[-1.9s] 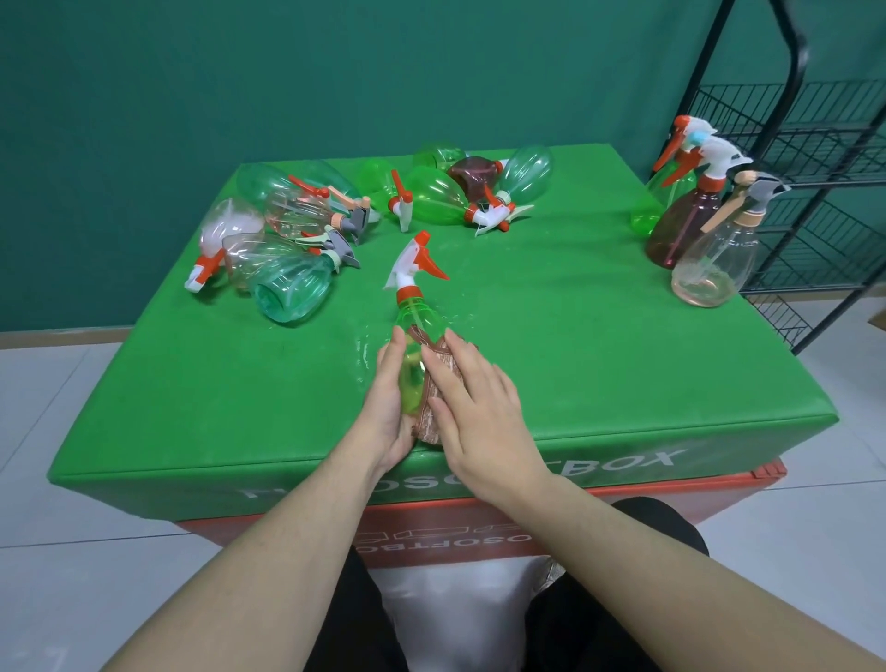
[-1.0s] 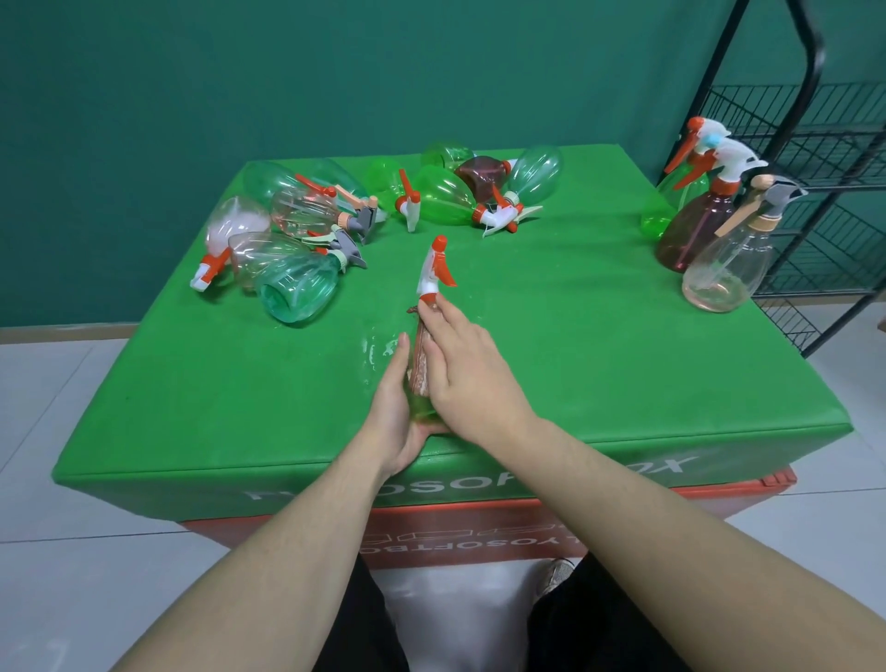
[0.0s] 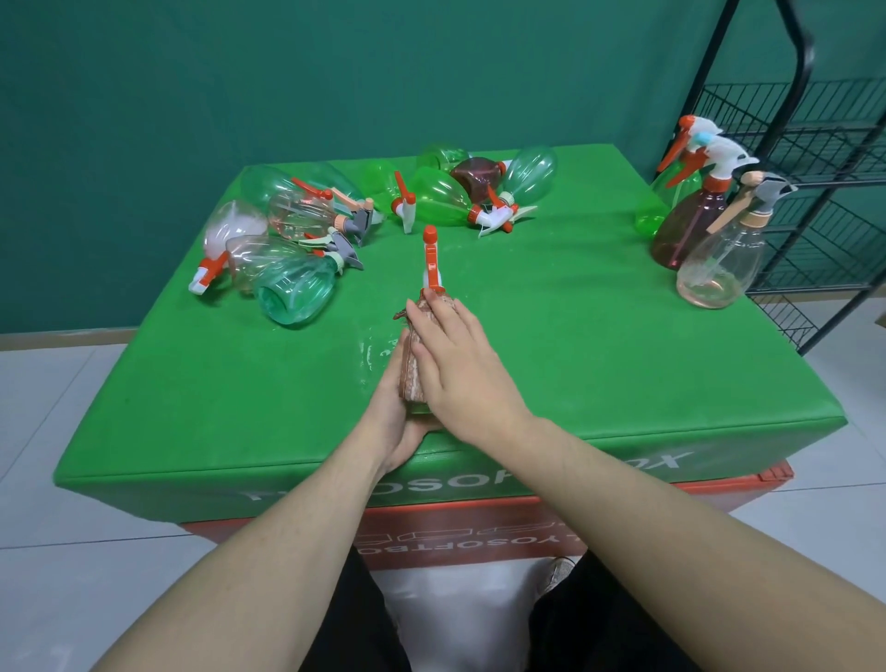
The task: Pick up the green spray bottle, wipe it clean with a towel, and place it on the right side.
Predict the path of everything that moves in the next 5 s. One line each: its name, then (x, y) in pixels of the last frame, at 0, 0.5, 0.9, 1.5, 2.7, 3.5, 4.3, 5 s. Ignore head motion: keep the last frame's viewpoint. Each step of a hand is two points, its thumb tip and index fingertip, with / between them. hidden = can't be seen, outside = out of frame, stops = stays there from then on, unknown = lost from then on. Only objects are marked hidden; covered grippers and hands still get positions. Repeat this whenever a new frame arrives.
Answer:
light green spray bottle with white and orange trigger: (424, 346) (417, 345) (413, 333) (432, 342) (427, 328) (425, 338) (438, 352) (419, 339)
brown striped towel: (414, 363) (414, 362) (420, 392) (428, 350) (415, 379) (435, 379) (440, 346) (429, 387)
left hand: (408, 335)/(445, 329) (408, 337)/(448, 332) (396, 330)/(462, 351) (417, 335)/(455, 334) (409, 343)/(452, 342) (426, 343)/(419, 336) (441, 347)/(449, 339) (425, 333)/(423, 345)
right hand: (418, 344)/(412, 309) (423, 350)/(415, 315) (424, 404)/(410, 356) (438, 337)/(432, 299) (424, 376)/(412, 339) (440, 378)/(437, 329) (450, 328)/(440, 295) (438, 394)/(425, 348)

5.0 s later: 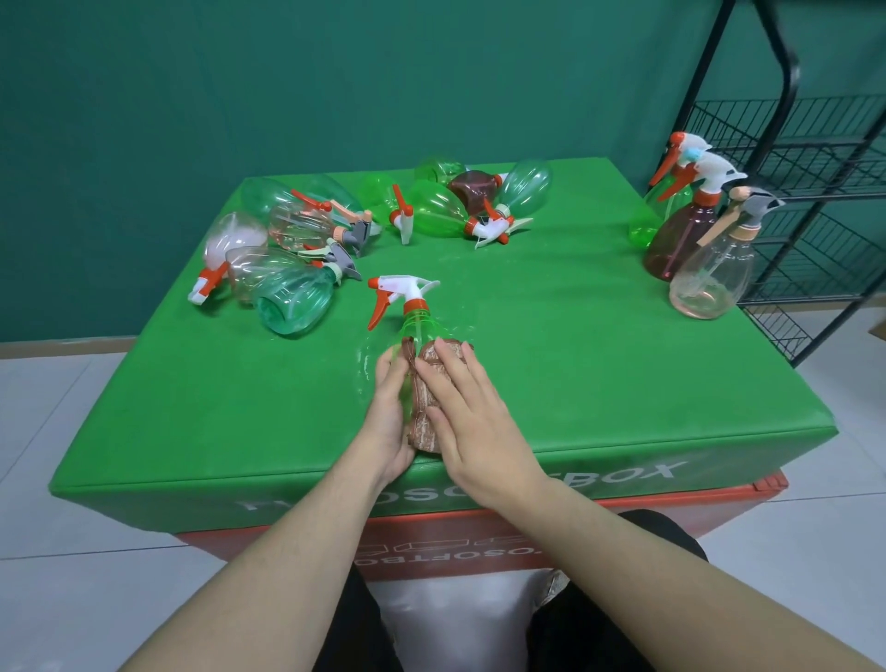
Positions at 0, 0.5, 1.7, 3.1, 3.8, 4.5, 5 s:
light green spray bottle with white and orange trigger: (415, 349) (429, 354) (452, 339) (603, 314) (755, 308) (756, 306) (762, 311)
brown striped towel: (425, 398) (428, 364) (482, 362) (687, 390) (838, 411) (854, 438) (740, 443)
left hand: (421, 343)/(420, 355) (427, 353)/(444, 342) (485, 354)/(467, 337) (653, 337)/(590, 281) (808, 337)/(742, 282) (794, 353)/(720, 295) (656, 380)/(635, 350)
right hand: (434, 404)/(422, 358) (439, 345)/(428, 310) (492, 341)/(476, 319) (682, 344)/(691, 345) (851, 368)/(830, 376) (860, 395)/(855, 399) (743, 405)/(739, 402)

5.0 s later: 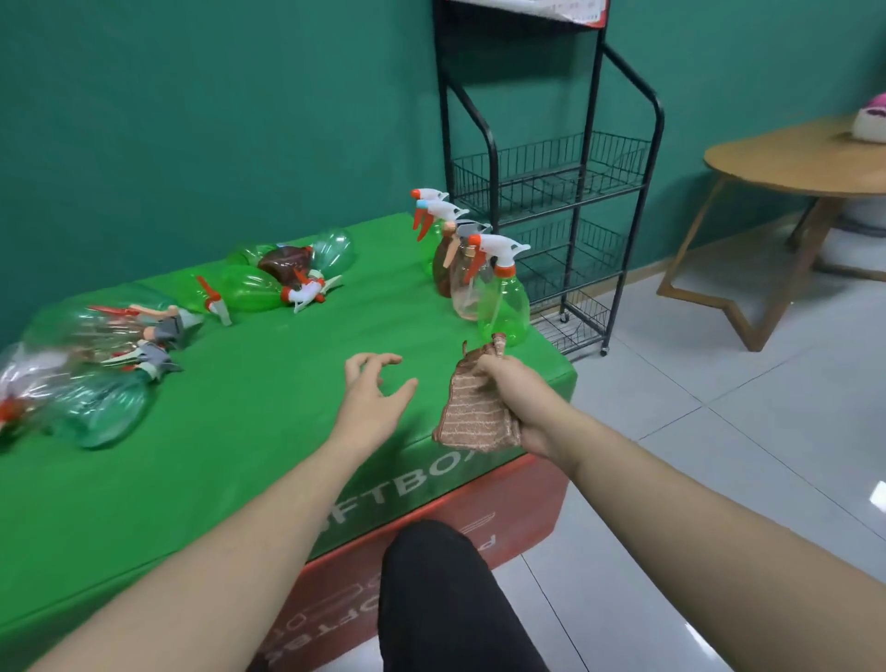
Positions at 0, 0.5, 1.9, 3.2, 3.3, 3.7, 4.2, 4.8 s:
brown striped towel: (478, 405) (328, 431) (277, 406) (331, 416) (324, 415) (265, 392) (309, 397) (311, 386)
teal green spray bottle with grey trigger: (104, 406) (104, 406) (163, 421) (266, 441) (264, 440) (267, 440) (265, 429) (269, 422)
left hand: (417, 378)/(404, 360) (201, 444)/(195, 424) (162, 445)/(130, 392) (269, 470)/(255, 410) (269, 467)/(249, 411) (269, 466)/(253, 412) (266, 449)/(253, 402) (270, 439)/(254, 392)
right hand: (468, 376)/(470, 375) (306, 408)/(311, 415) (270, 387)/(271, 395) (337, 383)/(320, 399) (331, 380)/(307, 398) (290, 368)/(261, 385) (327, 365)/(287, 372) (330, 359)/(290, 363)

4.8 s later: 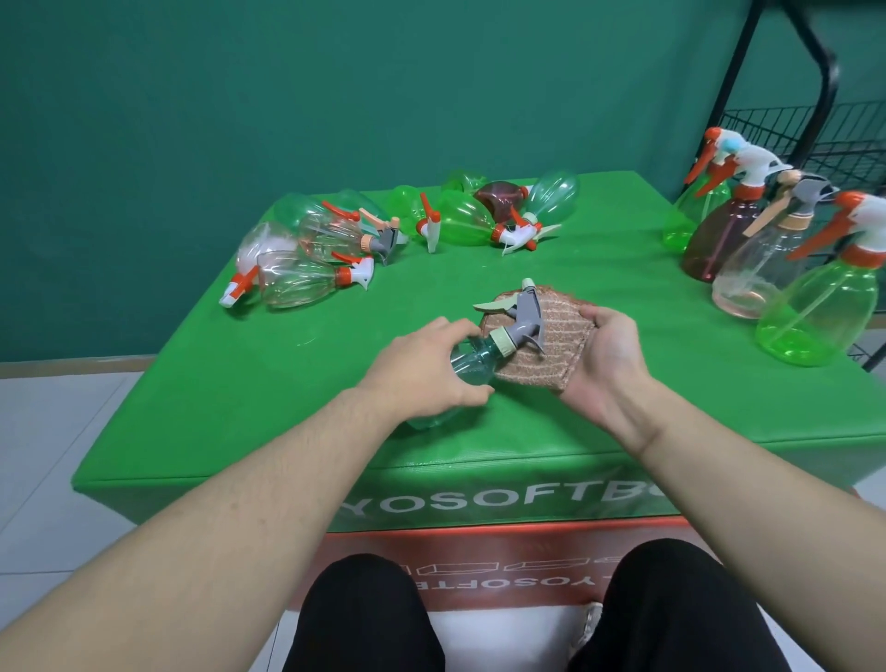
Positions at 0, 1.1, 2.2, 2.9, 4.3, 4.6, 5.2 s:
brown striped towel: (548, 339) (545, 341) (529, 348) (514, 350) (493, 352) (482, 353) (517, 319)
teal green spray bottle with grey trigger: (468, 364) (461, 383) (463, 395) (471, 397) stops
left hand: (492, 385)/(480, 327) (487, 401)/(470, 343) (486, 418)/(476, 354) (492, 425)/(472, 360) (489, 426)/(456, 374) (490, 426)/(462, 373) (492, 428)/(463, 371)
right hand: (582, 314)/(531, 305) (533, 311)/(515, 349) (545, 370)/(512, 328) (528, 363)/(496, 334) (502, 357)/(501, 348) (493, 360)/(485, 357) (516, 303)/(535, 344)

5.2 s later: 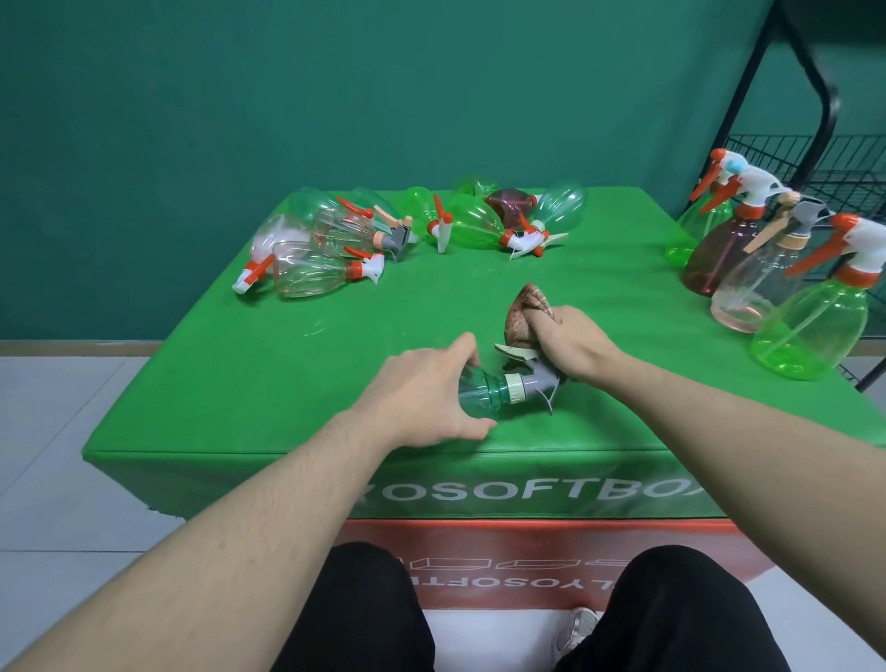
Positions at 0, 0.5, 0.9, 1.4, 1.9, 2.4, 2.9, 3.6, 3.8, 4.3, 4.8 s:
brown striped towel: (526, 317) (572, 341) (550, 361) (541, 353) (543, 359) (537, 352) (542, 355) (500, 298) (503, 304) (499, 360) (486, 297)
teal green spray bottle with grey trigger: (479, 392) (465, 385) (463, 361) (490, 351) (496, 357) (492, 354) (463, 356) (479, 368) (482, 368) (468, 361) (471, 370)
left hand: (498, 420)/(472, 364) (475, 419)/(472, 347) (494, 378)/(468, 311) (507, 364)/(493, 295) (514, 373)/(499, 302) (514, 370)/(496, 299) (480, 333)/(445, 326) (483, 338)/(472, 326) (492, 336)/(470, 322) (464, 332)/(467, 326) (472, 344)/(464, 329)
right hand: (525, 302)/(543, 342) (587, 312)/(557, 339) (572, 335)/(549, 349) (558, 317)/(522, 317) (550, 321)/(514, 347) (540, 315)/(508, 349) (560, 314)/(527, 343) (491, 318)/(474, 298) (493, 312)/(476, 302) (498, 408)/(483, 340) (478, 314)/(476, 284)

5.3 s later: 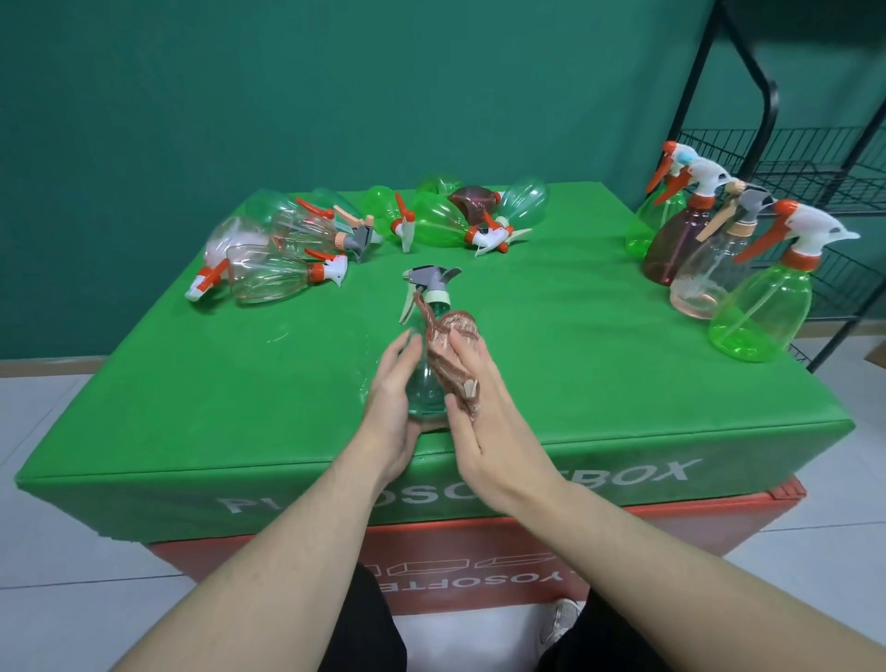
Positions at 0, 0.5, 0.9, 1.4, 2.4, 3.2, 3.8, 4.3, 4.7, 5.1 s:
brown striped towel: (451, 356) (432, 314) (445, 299) (439, 357) (440, 301) (451, 384) (438, 318) (438, 370) (434, 378) (438, 322)
left hand: (424, 340)/(433, 336) (406, 335)/(447, 338) (413, 337)/(444, 343) (409, 341)/(448, 345) (412, 343)/(444, 351) (424, 334)/(438, 343) (414, 335)/(436, 334) (427, 341)/(427, 340) (426, 338)/(433, 340) (425, 343)/(448, 340)
right hand: (448, 393)/(446, 326) (434, 341)/(427, 299) (441, 314)/(430, 305) (437, 402)/(429, 332) (435, 312)/(425, 324) (431, 433)/(444, 359) (419, 323)/(428, 289) (418, 405)/(434, 337) (414, 417)/(429, 348) (421, 332)/(429, 293)

